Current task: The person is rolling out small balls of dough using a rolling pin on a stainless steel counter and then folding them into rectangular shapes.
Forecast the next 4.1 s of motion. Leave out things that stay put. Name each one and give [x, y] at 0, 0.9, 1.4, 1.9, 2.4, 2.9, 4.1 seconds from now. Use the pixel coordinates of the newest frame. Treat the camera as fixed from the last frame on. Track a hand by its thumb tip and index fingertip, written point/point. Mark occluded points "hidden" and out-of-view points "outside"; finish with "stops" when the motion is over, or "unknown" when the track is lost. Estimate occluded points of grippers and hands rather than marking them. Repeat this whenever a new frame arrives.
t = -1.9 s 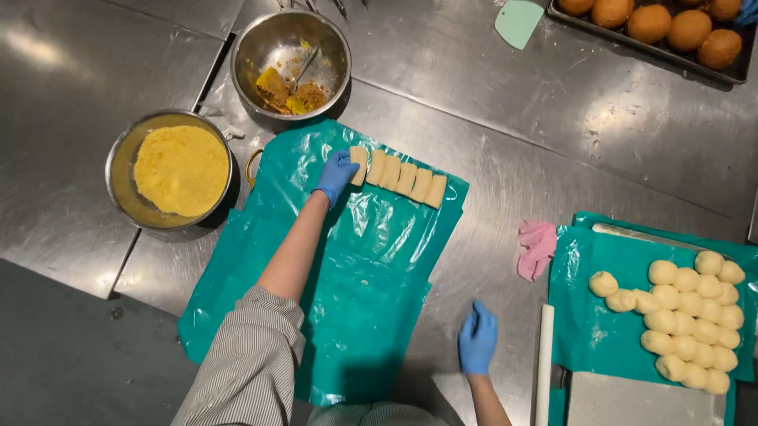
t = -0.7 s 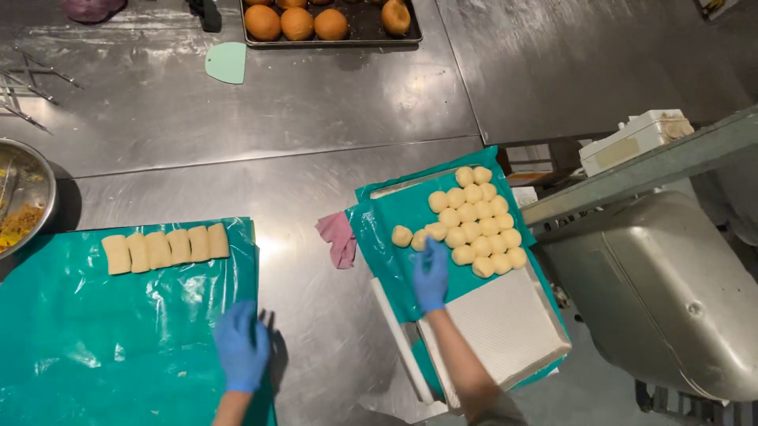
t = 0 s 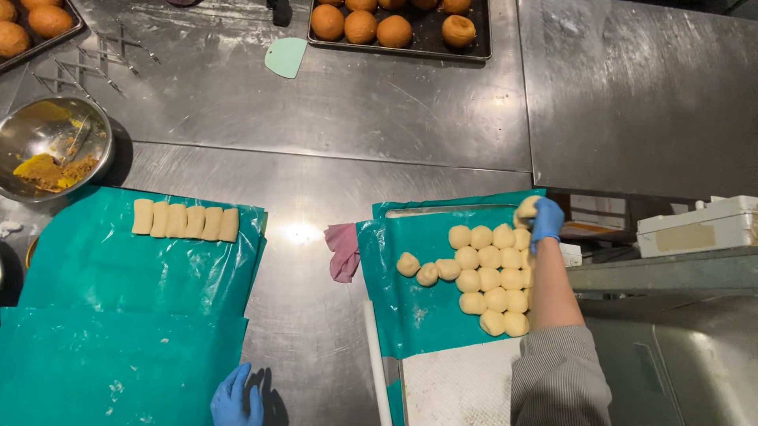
pale dough portion: [527, 209] [311, 364] [300, 376] [301, 382] [301, 389] [294, 360] [294, 360]
white rolling pin: [378, 363] [378, 363] [378, 363] [379, 367] [348, 347] [327, 358] [312, 356]
left hand: [255, 388]/[248, 364] [300, 346]/[304, 339] [294, 362]/[296, 352] [320, 379]/[325, 357] [306, 361]/[307, 334] [296, 353]/[293, 325] [293, 320]/[281, 289]
right hand: [540, 199]/[540, 194] [314, 369]/[323, 353] [308, 382]/[320, 352] [364, 406]/[377, 388] [358, 388]/[364, 367] [330, 361]/[336, 337] [322, 333]/[328, 302]

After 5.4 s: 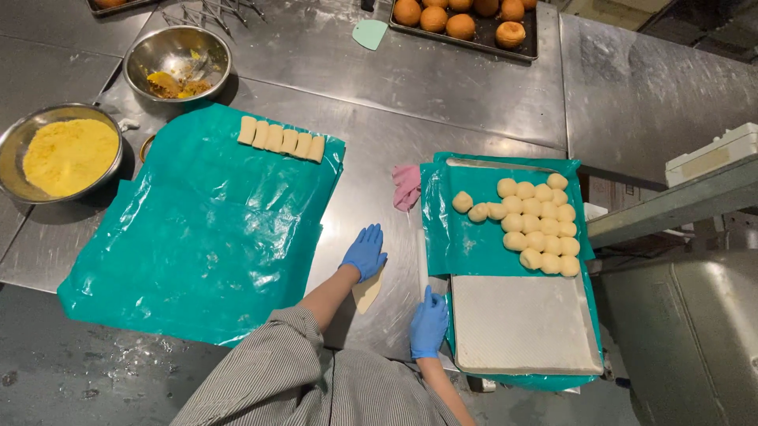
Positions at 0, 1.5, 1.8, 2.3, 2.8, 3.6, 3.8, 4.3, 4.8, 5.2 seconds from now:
pale dough portion: [368, 288] [363, 273] [363, 271] [360, 262] [365, 264] [372, 267] [370, 268] [365, 271] [366, 275] [355, 245]
left hand: [386, 255]/[380, 231] [367, 304]/[354, 257] [371, 298]/[349, 253] [379, 305]/[372, 274] [386, 272]/[375, 243] [376, 278]/[371, 254] [366, 279]/[363, 255] [360, 277]/[357, 262] [362, 280]/[357, 268] [350, 236]/[359, 231]
right hand: [421, 304]/[432, 288] [370, 302]/[380, 273] [379, 294]/[388, 270] [381, 293]/[390, 270] [383, 291]/[392, 269] [382, 290]/[392, 267] [381, 290]/[392, 268] [371, 279]/[377, 252] [367, 286]/[369, 271] [363, 255]/[356, 246]

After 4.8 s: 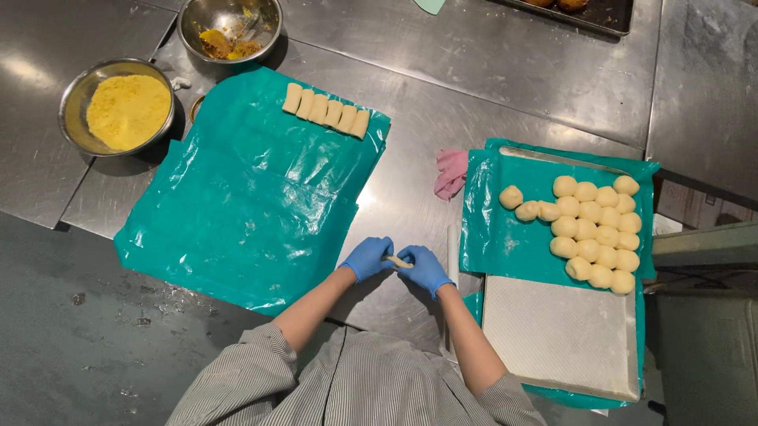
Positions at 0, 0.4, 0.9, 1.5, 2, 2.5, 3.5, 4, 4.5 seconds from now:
pale dough portion: [398, 262] [392, 232] [346, 185] [288, 92] [298, 99] [274, 82] stops
pale dough portion: [625, 185] [625, 185] [625, 185] [625, 185] [625, 185] [625, 185] [680, 160] [392, 243] [390, 252]
left hand: [393, 265]/[389, 253] [387, 220]/[396, 216] [337, 181]/[340, 174] [284, 84]/[285, 84] [294, 90]/[291, 86] [291, 82]/[280, 68] [363, 194]/[362, 177] [386, 236]/[389, 219] [383, 238]/[384, 227]
right hand: [398, 272]/[401, 257] [398, 242]/[393, 233] [348, 184]/[353, 175] [378, 186]/[385, 182] [386, 230]/[395, 222] [468, 196]/[477, 188] [691, 151]/[712, 142] [389, 235]/[393, 209] [398, 256]/[406, 241]

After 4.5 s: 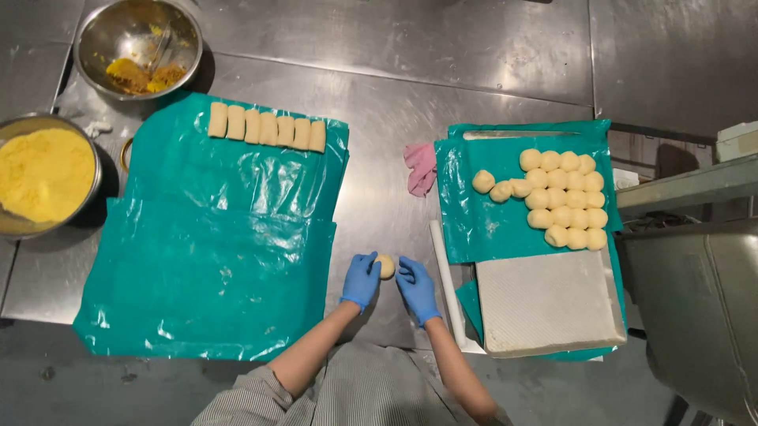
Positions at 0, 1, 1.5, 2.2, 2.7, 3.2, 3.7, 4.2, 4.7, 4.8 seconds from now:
white rolling pin: [448, 284] [448, 275] [409, 270] [394, 221] [400, 252] [405, 293] [416, 283] [402, 250] [406, 207] [426, 219]
left hand: [378, 262]/[375, 250] [413, 269]/[411, 245] [380, 273]/[379, 250] [376, 185]/[370, 161] [380, 219]/[365, 194] [380, 296]/[369, 269] [392, 313]/[389, 285] [386, 262]/[381, 236] [392, 214]/[389, 194] [397, 228]/[395, 212]
right hand: [398, 276]/[402, 259] [445, 296]/[456, 276] [415, 275]/[416, 256] [398, 228]/[393, 214] [415, 222]/[418, 199] [413, 298]/[422, 274] [434, 307]/[439, 293] [421, 250]/[432, 225] [418, 231]/[418, 211] [425, 244]/[432, 222]

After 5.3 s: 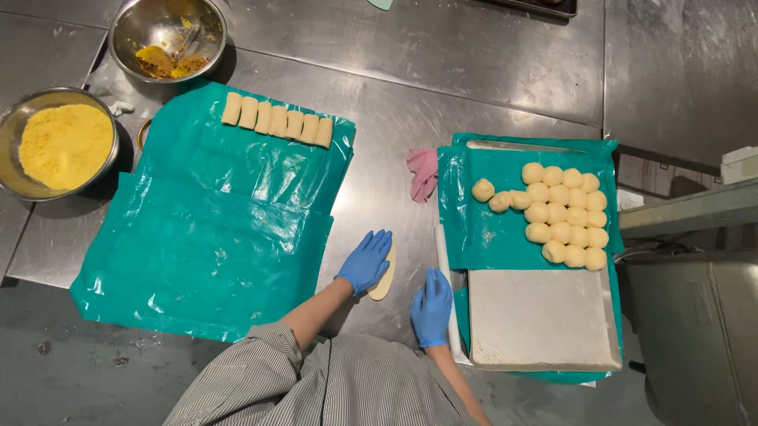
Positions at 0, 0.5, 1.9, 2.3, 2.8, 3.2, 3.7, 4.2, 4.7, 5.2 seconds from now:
pale dough portion: [383, 272] [382, 278] hidden [393, 258] [390, 255] [389, 254] [389, 259] [382, 261] [380, 262] [385, 271]
left hand: [388, 264]/[389, 239] [399, 268]/[398, 239] [406, 266]/[393, 235] [402, 274]/[395, 249] [388, 272]/[388, 248] [395, 265]/[389, 240] [391, 270]/[394, 253] [376, 268]/[378, 254] [375, 272]/[375, 250] [381, 278]/[376, 271]
right hand: [420, 293]/[431, 269] [411, 290]/[421, 269] [410, 287]/[416, 268] [410, 286]/[416, 268] [411, 285]/[416, 268] [410, 284]/[415, 269] [410, 284]/[415, 268] [403, 280]/[411, 260] [386, 274]/[390, 251] [382, 280]/[384, 271]

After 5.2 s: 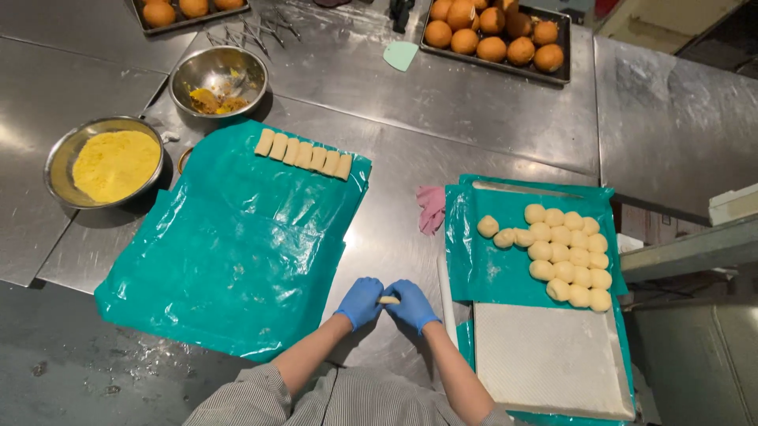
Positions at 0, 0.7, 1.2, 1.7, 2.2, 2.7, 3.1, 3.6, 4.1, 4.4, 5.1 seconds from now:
pale dough portion: [388, 299] [334, 236] [264, 167] [264, 137] [256, 128] [249, 129] [232, 123] stops
round dough ball: [534, 213] [534, 213] [534, 213] [534, 213] [534, 213] [534, 213] [534, 213] [534, 213] [492, 190] [369, 279] hidden
white rolling pin: [448, 318] [448, 318] [448, 318] [448, 318] [448, 318] [448, 318] [448, 318] [448, 318] [448, 318] [448, 318] [424, 290]
left hand: [384, 304]/[379, 296] [326, 242]/[324, 233] [251, 156]/[251, 153] [257, 124]/[251, 122] [249, 116]/[241, 111] [245, 118]/[238, 105] [260, 121]/[246, 105] [355, 256]/[355, 241] [360, 246]/[359, 239] [358, 262]/[360, 258] [375, 269]/[377, 257]
right hand: [385, 304]/[387, 296] [329, 241]/[331, 234] [305, 204]/[317, 190] [345, 242]/[350, 232] [347, 243]/[352, 234] [341, 236]/[345, 229] [360, 221]/[365, 209] [517, 169]/[524, 152] [489, 163]/[503, 152] [367, 262]/[374, 243] [410, 290]/[422, 274]

